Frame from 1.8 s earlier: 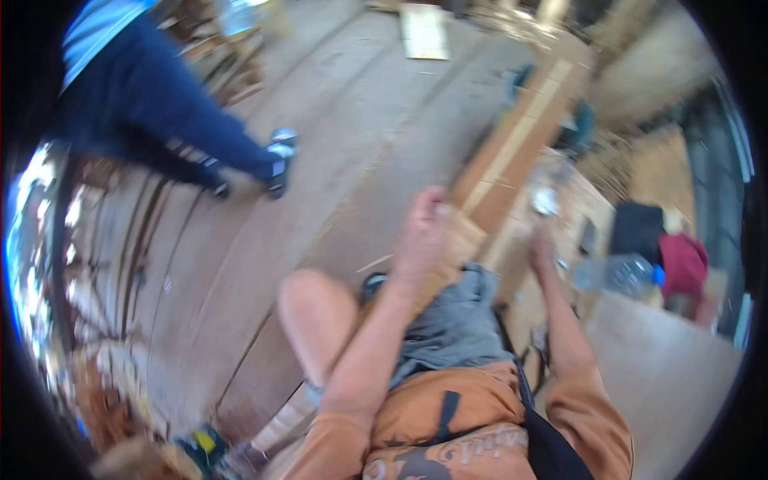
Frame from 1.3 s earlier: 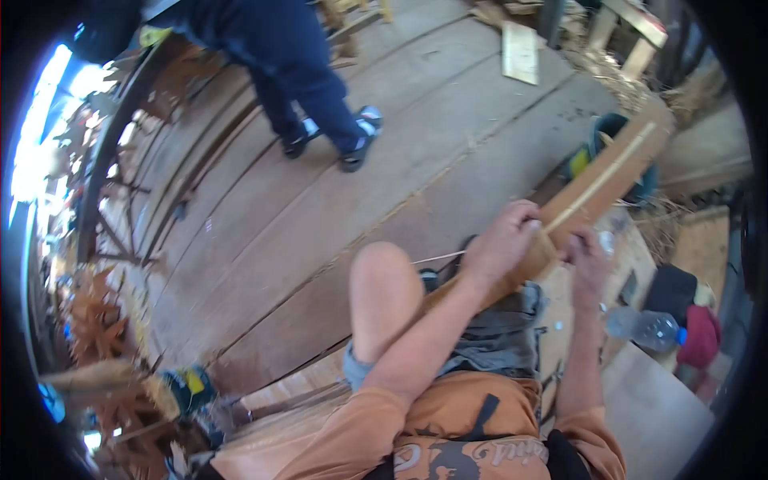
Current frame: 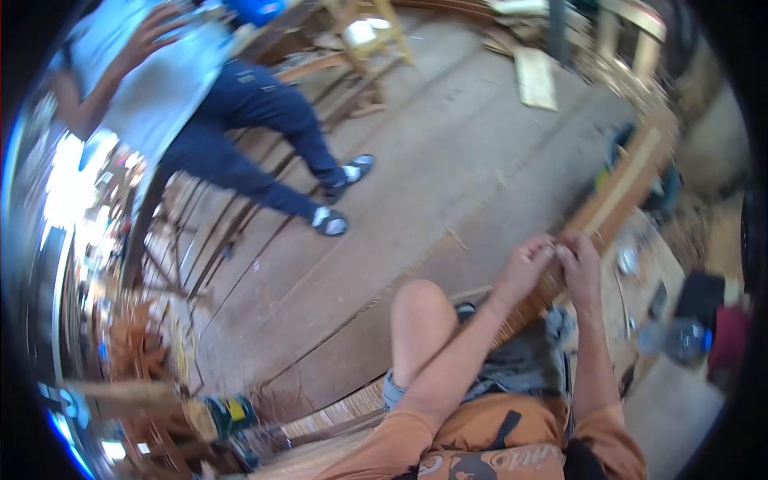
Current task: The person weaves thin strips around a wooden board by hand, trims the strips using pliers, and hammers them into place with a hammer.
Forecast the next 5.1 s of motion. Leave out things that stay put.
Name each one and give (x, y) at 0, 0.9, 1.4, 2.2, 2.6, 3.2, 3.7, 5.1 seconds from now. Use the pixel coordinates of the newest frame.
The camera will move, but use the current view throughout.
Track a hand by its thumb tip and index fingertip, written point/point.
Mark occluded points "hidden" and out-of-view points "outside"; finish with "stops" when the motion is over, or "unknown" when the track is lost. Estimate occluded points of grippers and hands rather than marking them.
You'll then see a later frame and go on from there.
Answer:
hammer with black handle: (568, 366) (571, 385) (597, 375) (586, 297) (579, 301) (578, 296) (593, 294) (587, 286)
right hand: (565, 249)/(566, 240) (570, 381)/(574, 375) (603, 351)/(600, 348) (585, 311)/(591, 312) (581, 309)/(586, 316) (581, 309)/(585, 313) (588, 301)/(593, 310) (593, 289)/(596, 293)

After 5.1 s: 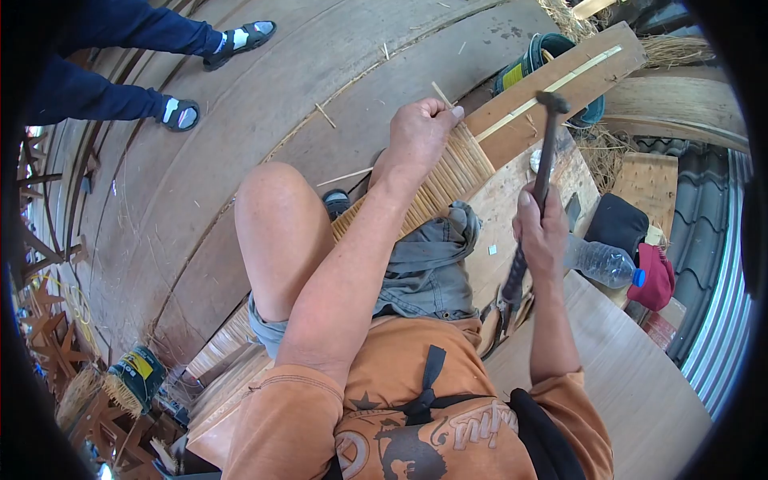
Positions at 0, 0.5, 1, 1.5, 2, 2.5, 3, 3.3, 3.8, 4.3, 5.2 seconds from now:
hammer with black handle: (540, 190) (513, 194) (531, 205) (504, 219) (510, 219) (535, 225) (533, 303) (518, 329) stops
metal cutting pliers with black handles: (497, 318) (497, 318) (497, 318) (497, 318) (497, 318) (497, 318) (497, 318) (497, 318) (501, 308) (543, 294) (480, 199)
long wooden board partly wrapped in strips: (456, 170) (458, 167) (457, 165) (456, 168) (456, 164) (454, 165) (439, 165) (437, 165) (436, 165) (448, 170) (437, 165)
dark flat knife: hidden (517, 297) (517, 297) (517, 297) (517, 297) (517, 297) (517, 297) (529, 295) (535, 303) stops
left hand: (457, 113)/(453, 127) (458, 110)/(459, 122) (455, 107)/(455, 121) (458, 109)/(458, 125) (455, 114)/(454, 127) (455, 104)/(455, 118) (470, 134)/(454, 141) (464, 129)/(448, 148) (450, 114)/(435, 123) (462, 149)/(455, 133) (452, 95)/(444, 106)
right hand: (523, 192)/(525, 196) (515, 222)/(519, 210) (522, 227)/(527, 217) (510, 212)/(521, 216) (513, 215)/(516, 220) (515, 207)/(518, 213) (482, 300)/(486, 304) (513, 307)/(516, 304) (480, 325)/(512, 312) (530, 296)/(526, 288) (495, 173)/(459, 212)

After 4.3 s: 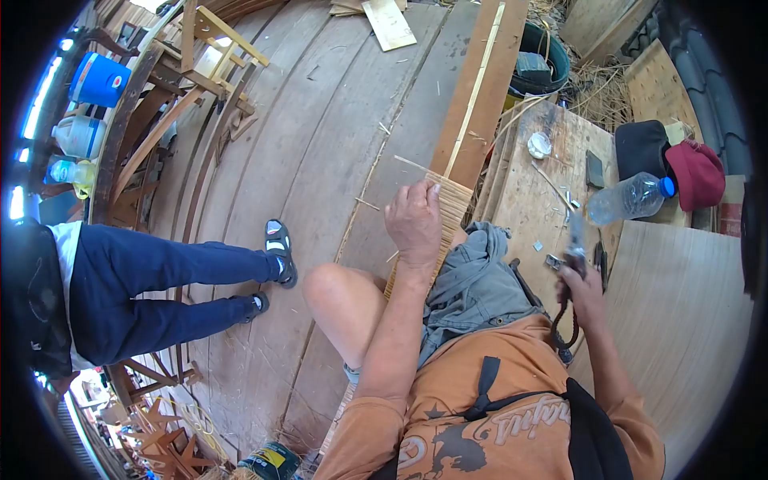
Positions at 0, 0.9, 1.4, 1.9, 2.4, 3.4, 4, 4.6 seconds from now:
metal cutting pliers with black handles: (575, 262) (461, 221) (450, 219) (535, 226) hidden hidden (569, 277) (569, 277)
long thin rattan strip: hidden hidden hidden hidden hidden hidden (563, 169) (461, 173)
left hand: (436, 189)/(425, 181) (408, 158)/(410, 167) (410, 160)/(410, 167) (355, 160)/(363, 170) (329, 219)/(395, 190) (314, 242)/(371, 221) (513, 265)/(515, 250) (223, 267)/(219, 251)
right hand: (566, 269)/(562, 264) (463, 193)/(453, 235) (458, 191)/(441, 230) (529, 228)/(531, 241) (490, 140)/(483, 148) (494, 98)/(490, 103) (551, 179)/(535, 171) (634, 111)/(624, 110)

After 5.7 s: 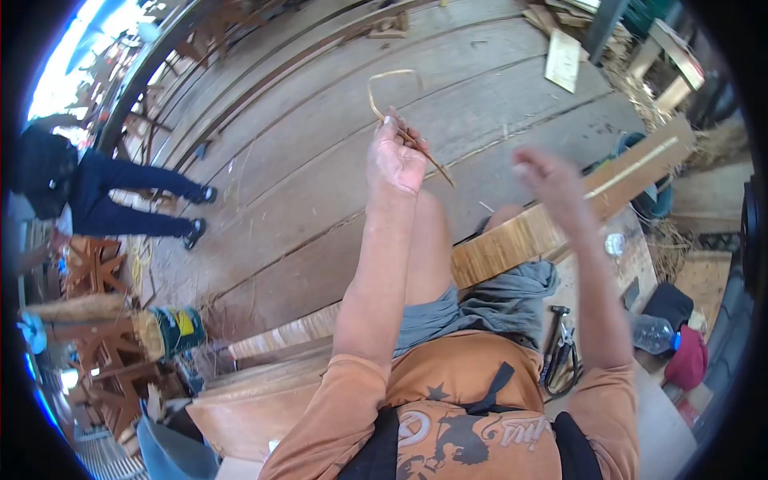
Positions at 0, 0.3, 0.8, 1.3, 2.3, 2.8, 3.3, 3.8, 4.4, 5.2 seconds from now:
metal cutting pliers with black handles: (565, 354) (565, 354) (565, 354) (557, 362) (572, 323) (553, 359) stops
long thin rattan strip: (382, 108) (454, 112) (512, 167) (496, 181) (575, 217) (505, 150) (503, 114) (518, 112) (515, 110) (500, 117)
grey stone block: (646, 189) (646, 189) (646, 189) (646, 189) (646, 189) (646, 189) (652, 188) (671, 175) hidden hidden
left hand: (389, 115)/(392, 111) (473, 129)/(469, 122) (537, 202)/(533, 201) (539, 204)/(535, 207) (588, 251)/(581, 246) (527, 199)/(522, 201) (519, 203)/(515, 198) (524, 202)/(522, 199) (524, 201)/(522, 196) (534, 194)/(530, 189)
right hand: (518, 169)/(516, 155) (517, 217)/(509, 213) (604, 316)/(606, 312) (562, 364)/(570, 363) (594, 316)/(590, 312) (621, 270)/(630, 267) (651, 186)/(656, 189) (678, 179)/(675, 180) (643, 193)/(643, 189) (638, 188)/(640, 187)

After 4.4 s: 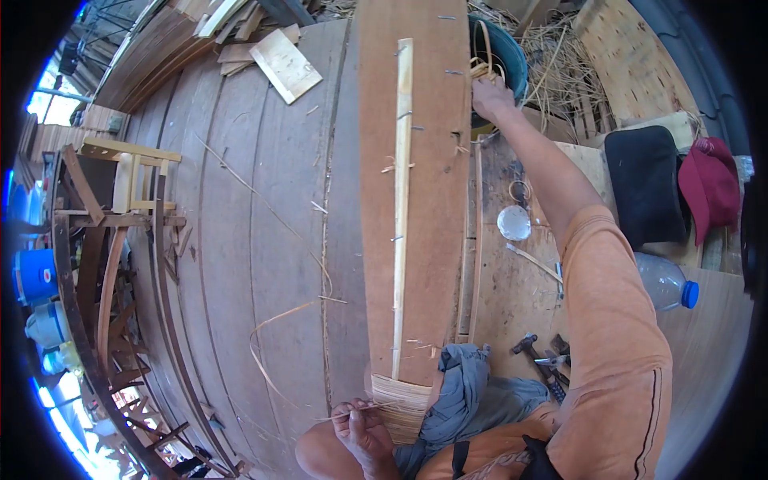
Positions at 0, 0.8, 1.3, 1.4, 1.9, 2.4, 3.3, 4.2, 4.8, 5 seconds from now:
metal cutting pliers with black handles: (558, 362) (558, 362) (558, 362) (558, 362) (558, 362) (566, 367) (465, 443) (567, 420) stops
long thin rattan strip: (253, 348) (254, 399) (267, 392) (265, 391) (281, 462) (301, 448) (316, 453) (286, 399) (289, 372) (285, 384)
left hand: (353, 411)/(348, 408) (349, 410)/(343, 403) (366, 395)/(363, 381) (370, 391)/(366, 379) (342, 444)/(338, 433) (383, 428)/(384, 421) (394, 441)/(394, 430) (387, 395)/(394, 385) (374, 391)/(362, 370) (373, 415)/(354, 405)
right hand: (479, 92)/(474, 84) (458, 166)/(461, 151) (472, 376)/(465, 361) (468, 382)/(460, 368) (561, 350)/(562, 337) (564, 383)/(572, 372) (457, 445)/(469, 421) (429, 387)/(427, 371) (425, 379)/(430, 378) (426, 374)/(435, 376)

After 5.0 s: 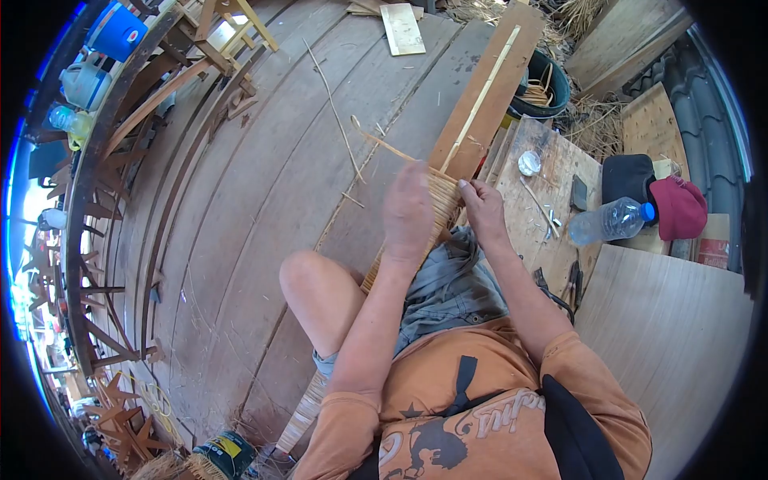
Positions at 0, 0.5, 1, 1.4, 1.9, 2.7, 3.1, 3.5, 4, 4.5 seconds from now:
long thin rattan strip: (366, 136) (364, 138) (386, 137) (387, 135) (385, 134) (385, 135) (379, 133) (376, 132) (377, 131) (383, 135)
left hand: (420, 184)/(414, 164) (456, 206)/(456, 179) (458, 195)/(461, 167) (453, 202)/(462, 172) (460, 196)/(461, 185) (453, 196)/(457, 180) (452, 196)/(452, 183) (459, 199)/(459, 187) (454, 190)/(455, 182) (456, 188)/(455, 181)
right hand: (463, 182)/(463, 198) (482, 184)/(467, 192) (464, 185)/(464, 195) (482, 195)/(479, 196) (540, 212)/(540, 211) (532, 210)/(533, 206) (534, 201)/(533, 201) (472, 194)/(474, 187) (475, 187)/(475, 187) (467, 186)/(468, 189)

